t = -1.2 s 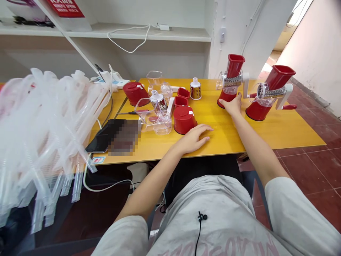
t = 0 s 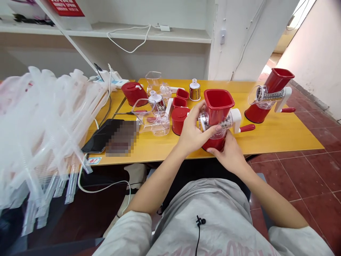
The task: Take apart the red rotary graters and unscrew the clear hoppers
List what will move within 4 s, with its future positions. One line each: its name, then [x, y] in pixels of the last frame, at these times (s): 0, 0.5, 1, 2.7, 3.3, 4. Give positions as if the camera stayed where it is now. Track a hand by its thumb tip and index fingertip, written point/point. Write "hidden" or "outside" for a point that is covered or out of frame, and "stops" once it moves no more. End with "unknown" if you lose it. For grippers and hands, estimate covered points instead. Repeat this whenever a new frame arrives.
red grater base: [214, 142] [211, 143] [211, 143] [209, 140] [218, 132] [230, 129]
clear plastic hopper: [214, 122] [214, 123] [213, 113] [210, 110] [224, 104] [239, 103]
red food pusher: [218, 105] [215, 104] hidden [207, 93] stops
metal grating drum: [215, 124] [215, 125] [212, 121] [209, 117] [223, 110] [239, 109]
white crank with red grip: [238, 122] [238, 129] [236, 125] [232, 120] [242, 110] [258, 112]
left hand: [222, 127]/[210, 102] [218, 130]/[210, 102] [216, 130]/[208, 100] [215, 126]/[204, 99] [226, 118]/[216, 93] [159, 119]/[119, 80]
right hand: [206, 150]/[217, 128] [218, 115]/[212, 90] unknown

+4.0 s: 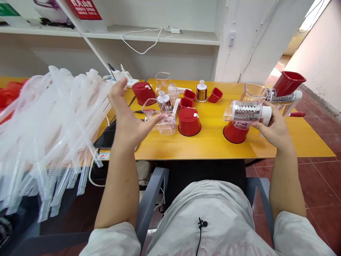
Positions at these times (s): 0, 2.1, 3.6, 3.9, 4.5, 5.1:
red grater base: [189, 122] [189, 122] [187, 121] [183, 117] stops
red grater base: [236, 132] [235, 132] [235, 132] [235, 132] [235, 132] [228, 136]
clear plastic hopper: [247, 106] [247, 106] [247, 106] [247, 106] [247, 106] [234, 109]
metal grating drum: [247, 112] [246, 112] [246, 112] [246, 112] [246, 112] [233, 115]
white crank with red grip: [266, 116] [264, 124] [264, 124] [264, 124] [264, 123] [253, 122]
clear plastic hopper: [162, 121] [162, 121] [151, 111] [151, 108] stops
clear plastic hopper: [166, 85] hidden [158, 93] stops
right hand: [249, 123]/[260, 100] [144, 150]/[169, 101] [190, 128]/[194, 105] [184, 125]/[191, 99] [269, 120]/[274, 109] [248, 124]/[249, 115]

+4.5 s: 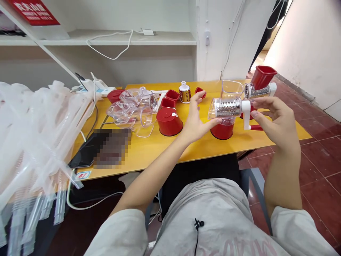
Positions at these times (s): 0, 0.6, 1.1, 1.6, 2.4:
red grater base: [222, 129] [215, 133] [216, 134] [207, 138] [206, 139]
clear plastic hopper: [228, 103] [217, 107] [218, 106] [206, 110] [203, 111]
metal grating drum: [228, 108] [217, 113] [217, 113] [205, 117] [202, 118]
white crank with red grip: [247, 117] [237, 117] [240, 121] [229, 126] [227, 128]
left hand: [221, 123]/[204, 94] [211, 125]/[199, 106] [214, 120]/[212, 122] [202, 123]/[200, 125] [199, 121]/[195, 128]
right hand: [249, 113]/[252, 103] [232, 120]/[232, 111] [238, 123]/[232, 113] [247, 114]/[235, 117] [232, 127]/[223, 134]

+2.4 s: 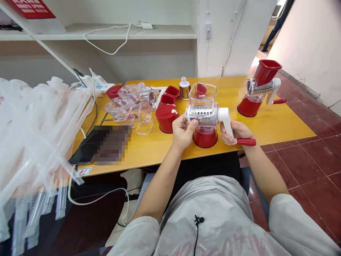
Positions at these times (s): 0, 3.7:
metal grating drum: [202, 114] [189, 98]
white crank with red grip: [228, 126] [226, 115]
left hand: [198, 118]/[194, 125] [163, 82]/[163, 69]
right hand: [232, 125]/[223, 131] [213, 112]/[215, 108]

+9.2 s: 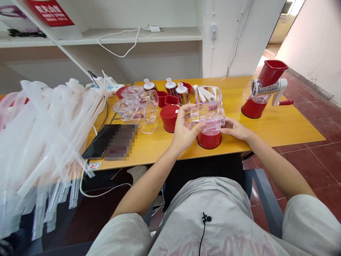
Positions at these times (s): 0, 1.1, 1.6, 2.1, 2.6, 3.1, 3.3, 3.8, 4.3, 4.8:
red grater base: [209, 138] [203, 138] [180, 134] [187, 119] [190, 109] [191, 102] [191, 104] [189, 101] stops
clear plastic hopper: [208, 110] [143, 138] [143, 137] stops
red grater base with clear hopper: [255, 103] [255, 103] [255, 103] [255, 103] [255, 103] [255, 103] [255, 103] [255, 103] [255, 102] [241, 113]
red food pusher: [272, 73] [272, 73] [272, 73] [272, 73] [272, 73] [272, 73] [272, 73] [272, 73] [272, 72] [256, 81]
metal grating drum: [264, 88] [264, 88] [264, 88] [264, 88] [264, 88] [264, 88] [264, 88] [264, 88] [262, 87] [247, 98]
white crank with red grip: [279, 94] [279, 94] [279, 94] [279, 94] [279, 94] [279, 94] [279, 94] [279, 94] [277, 94] [266, 105]
left hand: [206, 125]/[194, 107] [139, 148]/[130, 134] [140, 147]/[128, 128] unknown
right hand: [217, 128]/[211, 123] [205, 148]/[203, 123] [178, 142]/[181, 119] [185, 124]/[189, 106] [188, 110]/[192, 97] [190, 102]/[194, 91] [192, 103]/[199, 88] [297, 94]/[299, 92] [272, 75]/[276, 72] [254, 88]/[259, 87]

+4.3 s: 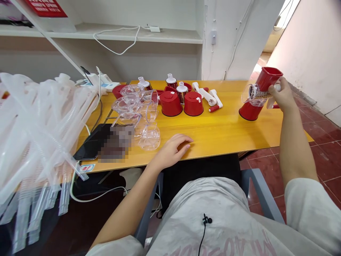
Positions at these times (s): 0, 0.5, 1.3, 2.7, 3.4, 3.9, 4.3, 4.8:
red grater base with clear hopper: [252, 105] [241, 115] [211, 134] [207, 131] stops
red food pusher: [269, 78] [256, 86] [216, 104] hidden [236, 90] stops
metal grating drum: [259, 92] [247, 101] [212, 122] [207, 118] [208, 118] [208, 118] [203, 120] [196, 122]
white crank with red grip: [273, 98] [264, 108] [234, 125] [230, 121] [231, 121] [231, 122] [231, 123] [239, 114]
left hand: [190, 145]/[192, 143] [190, 143]/[192, 140] [212, 135]/[199, 108] [204, 134]/[193, 106] [207, 128]/[205, 128] [206, 128]/[203, 128] [208, 128]/[200, 127] [205, 129]/[196, 126]
right hand: [267, 81]/[270, 79] [252, 92]/[256, 92] [219, 116]/[222, 87] unknown

